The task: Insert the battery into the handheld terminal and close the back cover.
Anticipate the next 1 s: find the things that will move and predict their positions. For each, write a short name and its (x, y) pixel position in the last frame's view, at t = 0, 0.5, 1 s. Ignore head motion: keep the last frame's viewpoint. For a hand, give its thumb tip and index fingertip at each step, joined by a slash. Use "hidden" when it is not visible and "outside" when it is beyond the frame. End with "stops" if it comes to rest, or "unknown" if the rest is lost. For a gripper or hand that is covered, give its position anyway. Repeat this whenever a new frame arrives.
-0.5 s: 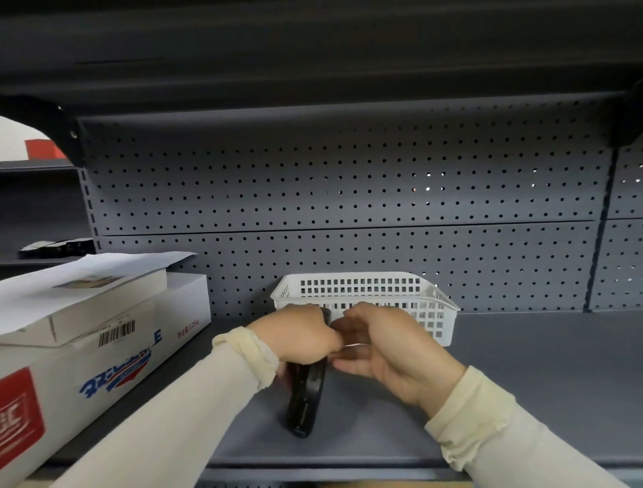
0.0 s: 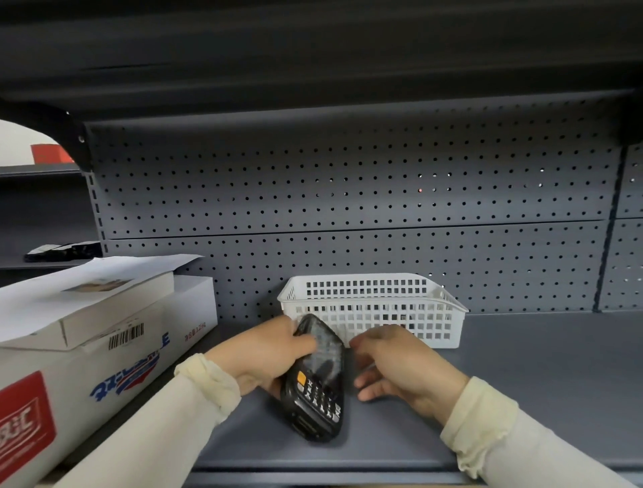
black handheld terminal: (315, 377) (334, 381) (358, 388)
left hand: (316, 344)/(317, 356) (323, 345)/(331, 358) (342, 353)/(340, 367)
right hand: (358, 346)/(346, 351) (362, 361)/(347, 362) (388, 362)/(368, 359)

